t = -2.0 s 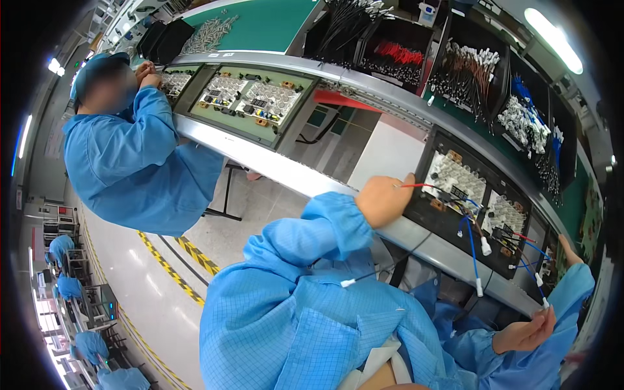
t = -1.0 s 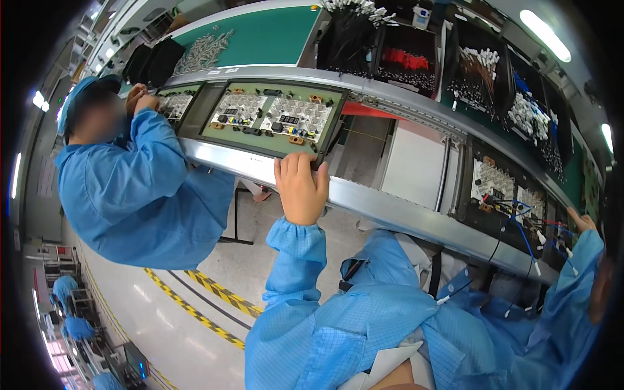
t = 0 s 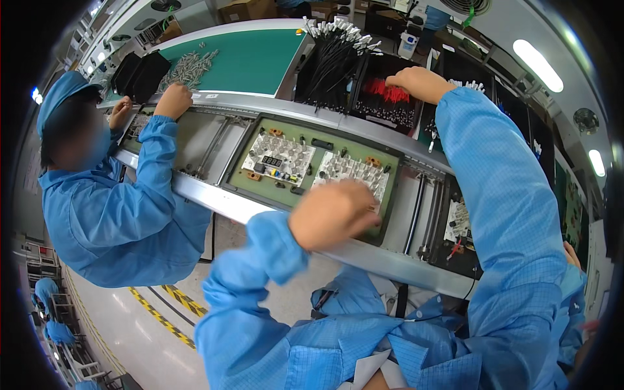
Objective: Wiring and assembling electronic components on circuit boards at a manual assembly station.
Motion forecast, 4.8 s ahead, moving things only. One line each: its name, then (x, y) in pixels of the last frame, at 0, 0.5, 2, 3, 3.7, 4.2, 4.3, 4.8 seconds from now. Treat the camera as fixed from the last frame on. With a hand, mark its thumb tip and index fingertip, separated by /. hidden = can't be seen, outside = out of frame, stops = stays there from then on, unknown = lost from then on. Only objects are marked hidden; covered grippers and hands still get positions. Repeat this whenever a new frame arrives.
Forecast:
black wire with white connector: hidden (333, 42) (193, 72) (163, 162) (169, 171) (167, 175) (168, 173) (179, 176)
black wire with white connector: hidden (331, 43) (195, 71) (338, 29) (333, 134) (299, 193) (297, 177) (304, 190)
left hand: (372, 219)/(372, 206) (327, 66)/(326, 63) (243, 87)/(250, 75) (231, 144)/(236, 140) (234, 147)/(235, 144) (231, 149)/(235, 143) (231, 149)/(235, 143) (210, 179)/(207, 172)
right hand: (404, 85)/(391, 83) (400, 57)/(400, 57) (258, 99)/(265, 89) (382, 61)/(388, 67) (336, 130)/(336, 130) (335, 162)/(328, 158) (337, 157)/(329, 152) (353, 154)/(343, 147)

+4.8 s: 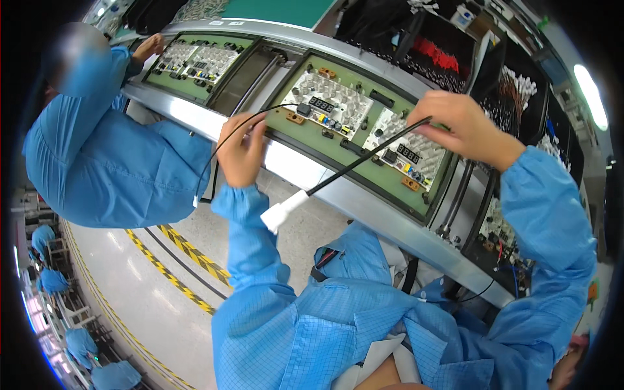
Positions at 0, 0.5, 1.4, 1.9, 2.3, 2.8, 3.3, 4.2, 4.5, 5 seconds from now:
black wire with white connector: (371, 153) (355, 198) (395, 216) (395, 211) (413, 218) (413, 216) (405, 213) (380, 206) (356, 203) (370, 202)
left hand: (265, 125)/(261, 118) (374, 144)/(375, 130) (386, 141)/(386, 127) (385, 141)/(386, 131) (386, 140)/(389, 130) (386, 139)/(385, 131) (383, 135)/(384, 128) (371, 119)/(371, 114) (315, 143)/(320, 145) (354, 237)/(351, 224)
right hand: (423, 130)/(416, 122) (436, 142)/(430, 135) (440, 149)/(434, 143) (438, 144)/(432, 139) (437, 141)/(432, 136) (434, 139)/(430, 132) (419, 140)/(413, 134) (409, 139)/(408, 133) (400, 156)/(401, 149) (433, 24)/(436, 24)

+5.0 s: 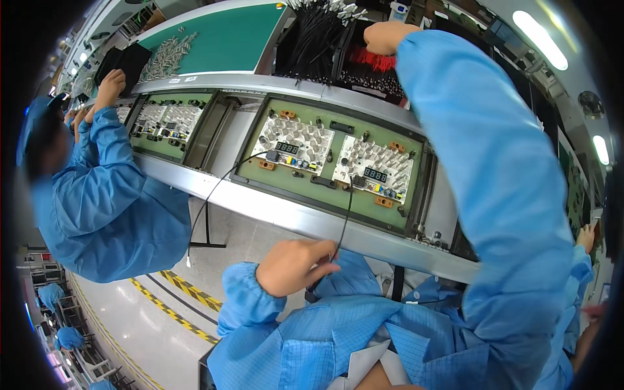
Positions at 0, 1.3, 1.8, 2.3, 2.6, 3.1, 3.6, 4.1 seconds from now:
red wire with ring terminal: hidden (368, 7) (228, 120) (240, 140) (243, 124) (238, 136) stops
red wire with ring terminal: hidden (368, 7) (227, 118) (373, 84) (372, 85) (352, 86) (347, 83) (329, 77)
left hand: (334, 272)/(329, 261) (288, 187)/(296, 184) (275, 126)/(285, 120) (259, 147)/(260, 146) (257, 138)/(262, 138) stops
right hand: (372, 47)/(376, 47) (376, 16)/(387, 25) (293, 131)/(302, 109) (378, 105)/(395, 103) (379, 107)/(399, 107) (368, 112)/(384, 108) (361, 110)/(376, 105) (355, 112)/(371, 107)

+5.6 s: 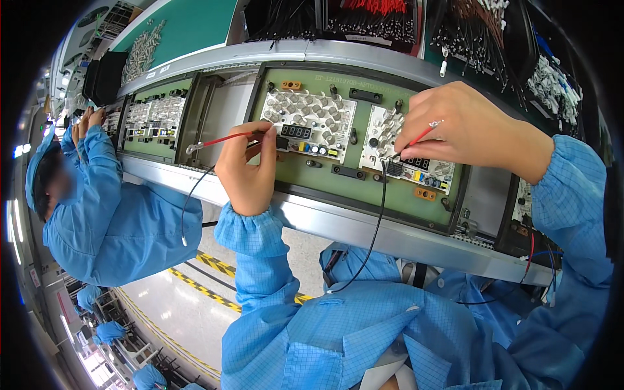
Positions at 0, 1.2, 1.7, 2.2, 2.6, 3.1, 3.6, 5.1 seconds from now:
red wire with ring terminal: (232, 136) (225, 146) (222, 148) (227, 142) stops
red wire with ring terminal: (416, 138) (414, 135) (403, 155) (376, 163) (403, 187) stops
brown wire with white connector: hidden hidden hidden hidden hidden (466, 2) (455, 163) (241, 175)
brown wire with white connector: hidden hidden hidden hidden hidden (468, 2) (475, 184) (469, 164)
left hand: (268, 131)/(266, 127) (267, 135)/(265, 126) (269, 135)/(266, 126) (250, 202)/(253, 192) (303, 181)/(322, 173) (301, 157)/(312, 144) (352, 134)/(352, 67) (273, 133)/(275, 126)
right hand: (408, 160)/(408, 148) (407, 157)/(404, 145) (402, 159)/(403, 149) (403, 169)/(393, 158) (475, 16)/(496, 30) (465, 9)/(482, 22) outside (468, 88)/(470, 95)

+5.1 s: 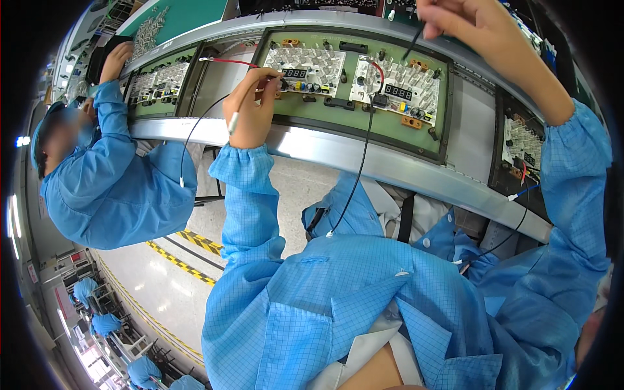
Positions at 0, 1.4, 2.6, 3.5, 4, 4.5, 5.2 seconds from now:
brown wire with white connector: (246, 95) (231, 100) stops
brown wire with white connector: (419, 29) (427, 80) (382, 96) stops
blue two-branch wire: hidden hidden outside hidden (305, 76) (223, 108) (107, 167)
blue two-branch wire: hidden hidden outside hidden (311, 53) (240, 104) outside
left hand: (274, 79)/(276, 73) (261, 108)/(259, 102) (312, 98)/(319, 92) (324, 84)/(334, 60) (325, 54)/(352, 4) (324, 22)/outside (162, 103)/(161, 82)
right hand: (423, 13)/(428, 21) (413, 93)/(408, 85) (503, 1)/(510, 6) unknown

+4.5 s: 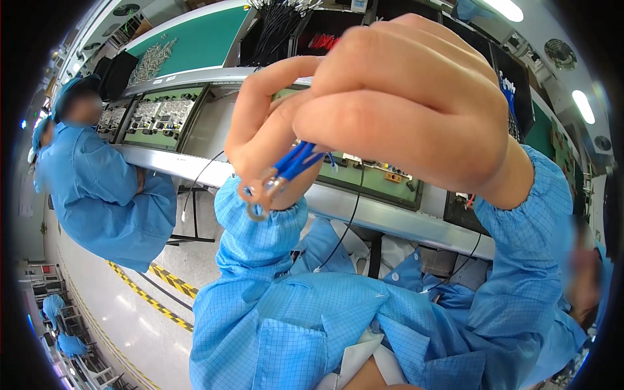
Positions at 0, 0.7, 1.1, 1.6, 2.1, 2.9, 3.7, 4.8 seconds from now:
blue two-branch wire: (293, 161) (181, 178) (163, 165) (145, 199) (261, 132) (265, 130) (259, 139) (255, 144)
blue two-branch wire: (302, 161) (358, 59) (508, 42) (524, 78) (504, 84) (488, 89) (420, 131) (418, 130)
left hand: (338, 115)/(328, 84) (235, 146)/(234, 131) (178, 153)/(181, 145) (165, 191)/(174, 167) (281, 133)/(282, 127) (285, 135)/(286, 128) (284, 140)/(287, 130) (260, 151)/(263, 142)
right hand: (335, 125)/(312, 99) (353, 80)/(361, 59) (487, 55)/(471, 46) (508, 72)/(489, 68) (485, 99)/(473, 89) (460, 106)/(455, 98) (414, 139)/(409, 137) (414, 141)/(408, 137)

